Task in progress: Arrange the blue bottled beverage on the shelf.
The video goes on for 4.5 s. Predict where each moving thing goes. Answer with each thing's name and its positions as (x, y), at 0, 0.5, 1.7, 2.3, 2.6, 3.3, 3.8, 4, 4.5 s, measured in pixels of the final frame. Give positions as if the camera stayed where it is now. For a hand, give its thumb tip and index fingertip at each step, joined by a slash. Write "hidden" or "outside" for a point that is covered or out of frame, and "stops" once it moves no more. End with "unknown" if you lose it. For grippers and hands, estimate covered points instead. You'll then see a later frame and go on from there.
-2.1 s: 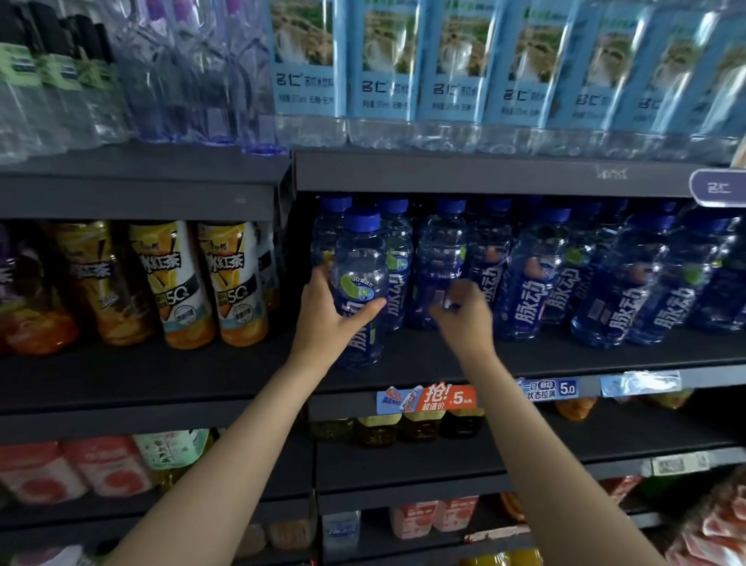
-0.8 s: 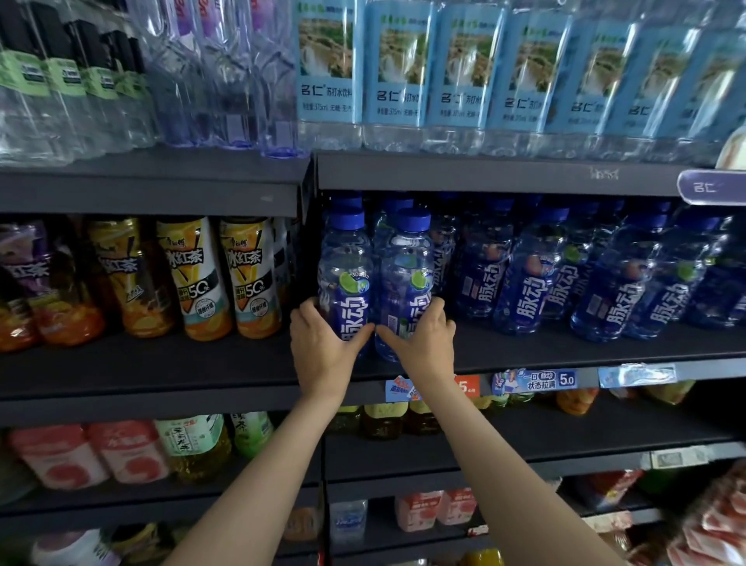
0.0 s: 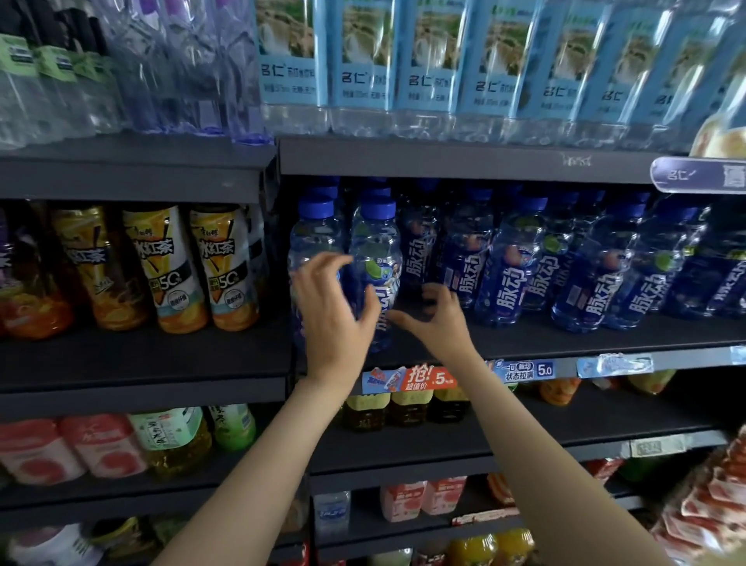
blue drink bottle with peach label: (466, 247) (466, 247) (426, 251) (424, 250) (425, 250) (429, 248) (441, 247) (446, 241) (446, 241)
blue drink bottle with peach label: (514, 263) (510, 258) (469, 248) (467, 247) (466, 246) (469, 247) stops
blue drink bottle with lime label: (550, 252) (550, 252) (550, 252) (550, 252) (550, 252) (550, 252) (538, 251) (528, 255) (436, 273)
left hand: (369, 282)/(346, 255) (469, 280)/(437, 260) (426, 286)/(393, 268) (424, 288)/(395, 274) (425, 289)/(396, 272) (420, 305)/(396, 275) (450, 307)/(438, 273) (438, 317)/(422, 286) (444, 314)/(412, 287)
right hand: (389, 311)/(421, 284) (487, 287)/(535, 256) (450, 281)/(482, 249) (455, 279)/(482, 273) (455, 290)/(480, 276) (454, 288)/(485, 272) (507, 282)/(551, 277) (505, 289)/(545, 279) (434, 329)/(456, 295)

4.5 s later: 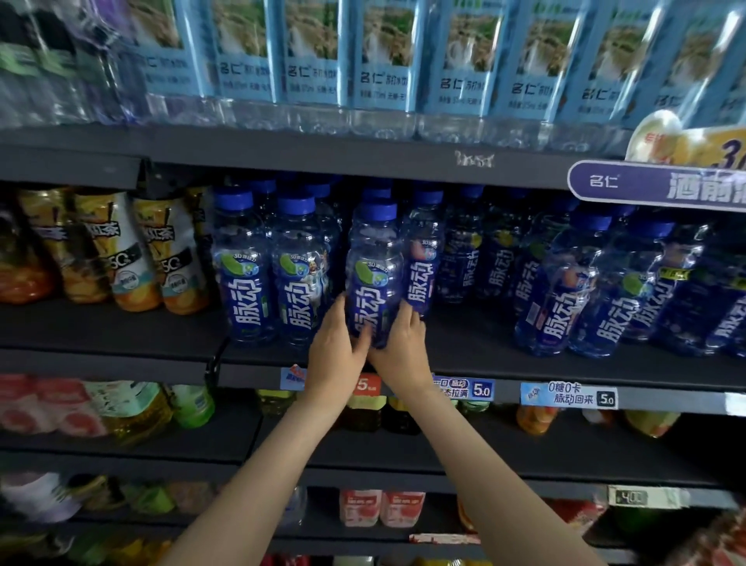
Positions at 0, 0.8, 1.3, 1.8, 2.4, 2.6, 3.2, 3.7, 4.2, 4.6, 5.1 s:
blue drink bottle with peach label: (422, 252) (422, 252) (426, 252) (426, 249) (427, 243) (428, 245) (437, 235) (437, 235) hidden hidden hidden
blue drink bottle with lime label: (374, 275) (360, 273) stops
blue drink bottle with peach label: (563, 285) (563, 285) (563, 285) (563, 285) (563, 285) (563, 285) (542, 281) (422, 271) (419, 274) stops
left hand: (370, 318)/(344, 287) (364, 333)/(358, 304) (430, 323)/(423, 285) (432, 312)/(435, 278) (421, 327)/(429, 277) (422, 322)/(422, 284) (452, 326)/(445, 291) (413, 327)/(402, 301) (365, 316)/(343, 320) (367, 316)/(346, 321) (369, 326)/(353, 320)
right hand: (364, 332)/(397, 300) (405, 312)/(431, 298) (439, 277)/(475, 254) (440, 279)/(479, 270) (438, 284)/(484, 269) (442, 291)/(485, 270) (515, 291)/(578, 260) (413, 291)/(448, 244) (397, 319)/(435, 298) (389, 319)/(435, 295) (389, 320)/(445, 292)

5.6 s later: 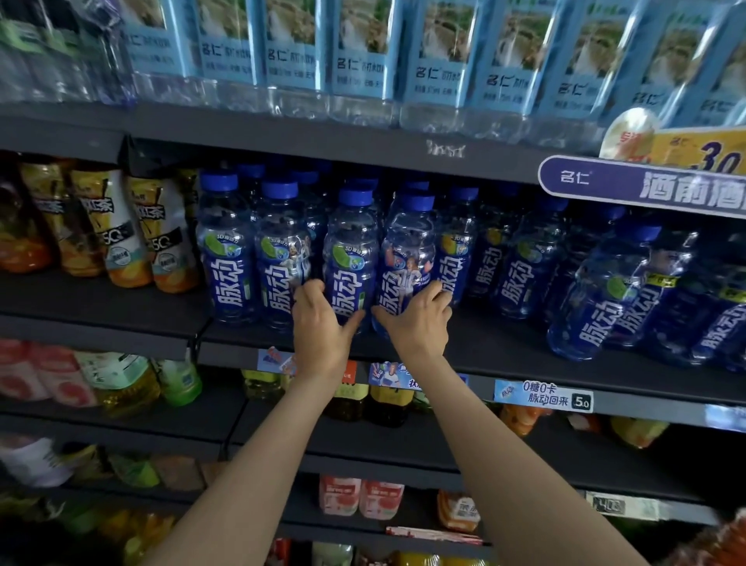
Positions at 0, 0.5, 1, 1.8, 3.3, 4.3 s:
blue drink bottle with lime label: (527, 259) (527, 259) (527, 259) (527, 259) (508, 276) (457, 273)
left hand: (359, 310)/(324, 289) (359, 305)/(319, 284) (375, 318)/(364, 291) (378, 310)/(370, 296) (419, 314)/(375, 292) (417, 311)/(370, 283)
right hand: (374, 306)/(431, 284) (374, 304)/(428, 283) (393, 307)/(432, 290) (413, 286)/(429, 275) (484, 281)/(547, 253) (430, 310)/(474, 295)

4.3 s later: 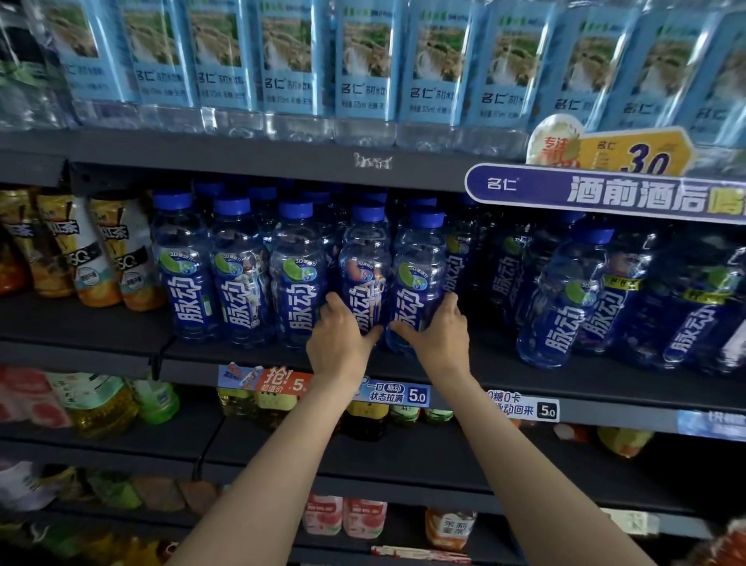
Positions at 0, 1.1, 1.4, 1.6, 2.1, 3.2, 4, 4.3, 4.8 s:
blue drink bottle with lime label: (565, 298) (468, 272) (466, 270) (469, 267) (462, 267) (457, 250) stops
blue drink bottle with yellow fruit label: (543, 272) (543, 272) (543, 272) (543, 272) (543, 272) (497, 292) (470, 292) (472, 291) (485, 300)
left hand: (379, 322)/(332, 295) (422, 325)/(386, 311) (424, 320)/(385, 310) (424, 321)/(384, 308) (422, 321)/(381, 311) (420, 324)/(375, 297) (415, 324)/(378, 308) (410, 327)/(386, 288) (423, 323)/(383, 292)
right hand: (391, 320)/(437, 304) (443, 291)/(479, 277) (439, 298)/(476, 278) (441, 293)/(489, 275) (437, 303)/(482, 268) (487, 310)/(520, 260) (458, 335)/(471, 304) (437, 330)/(481, 301) (456, 334)/(490, 316)

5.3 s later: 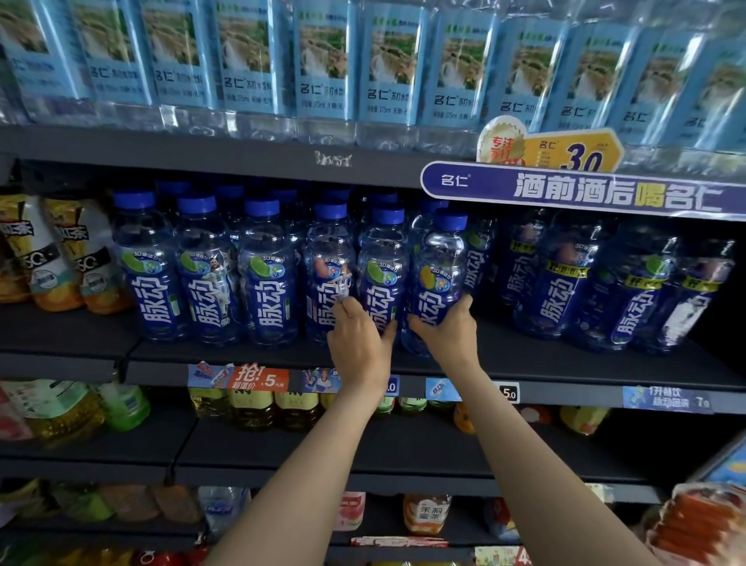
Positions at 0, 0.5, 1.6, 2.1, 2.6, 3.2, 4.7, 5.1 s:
left hand: (392, 315)/(345, 294) (389, 320)/(349, 303) (284, 317)/(242, 302) (281, 319)/(247, 300) (277, 319)/(243, 298) (331, 341)/(304, 323) (378, 330)/(348, 320) (396, 317)/(360, 335)
right hand: (410, 316)/(446, 303) (405, 318)/(443, 301) (301, 311)/(348, 267) (303, 301)/(354, 260) (303, 299)/(354, 261) (346, 310)/(396, 294) (404, 326)/(454, 309) (404, 326)/(446, 310)

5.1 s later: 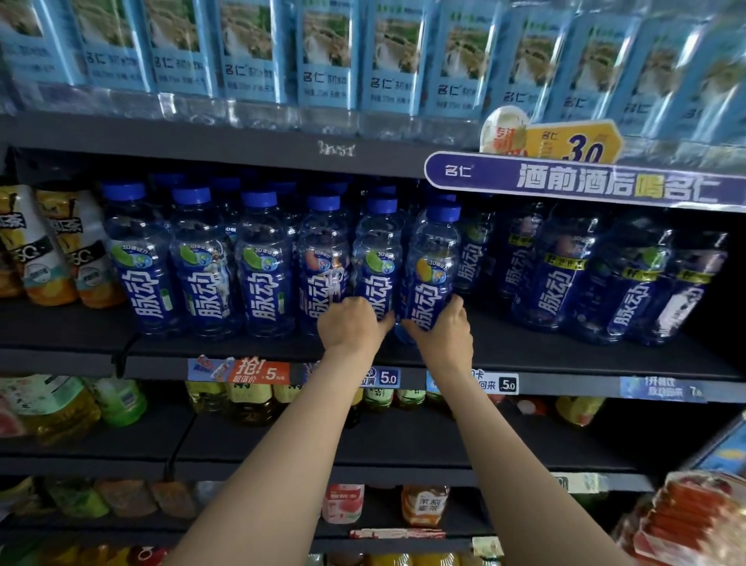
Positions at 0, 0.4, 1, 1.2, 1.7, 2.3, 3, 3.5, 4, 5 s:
blue drink bottle with lime label: (472, 244) (472, 244) (472, 244) (472, 244) (476, 246) (468, 247) (465, 251) (464, 243) (477, 247) (527, 274)
left hand: (396, 309)/(360, 327) (397, 307)/(368, 332) (391, 300)/(353, 302) (391, 307)/(346, 308) (438, 322)/(392, 305) (430, 321)/(397, 321) (436, 322)/(395, 307) (419, 340)/(393, 339) (439, 322)/(396, 310) (436, 315)/(393, 307)
right hand: (404, 319)/(445, 303) (404, 319)/(445, 300) (405, 318)/(447, 298) (402, 319)/(441, 298) (453, 266)/(487, 263) (446, 272)/(485, 258) (442, 282)/(474, 265) (446, 272)/(478, 254) (453, 278)/(490, 261) (497, 307)/(548, 288)

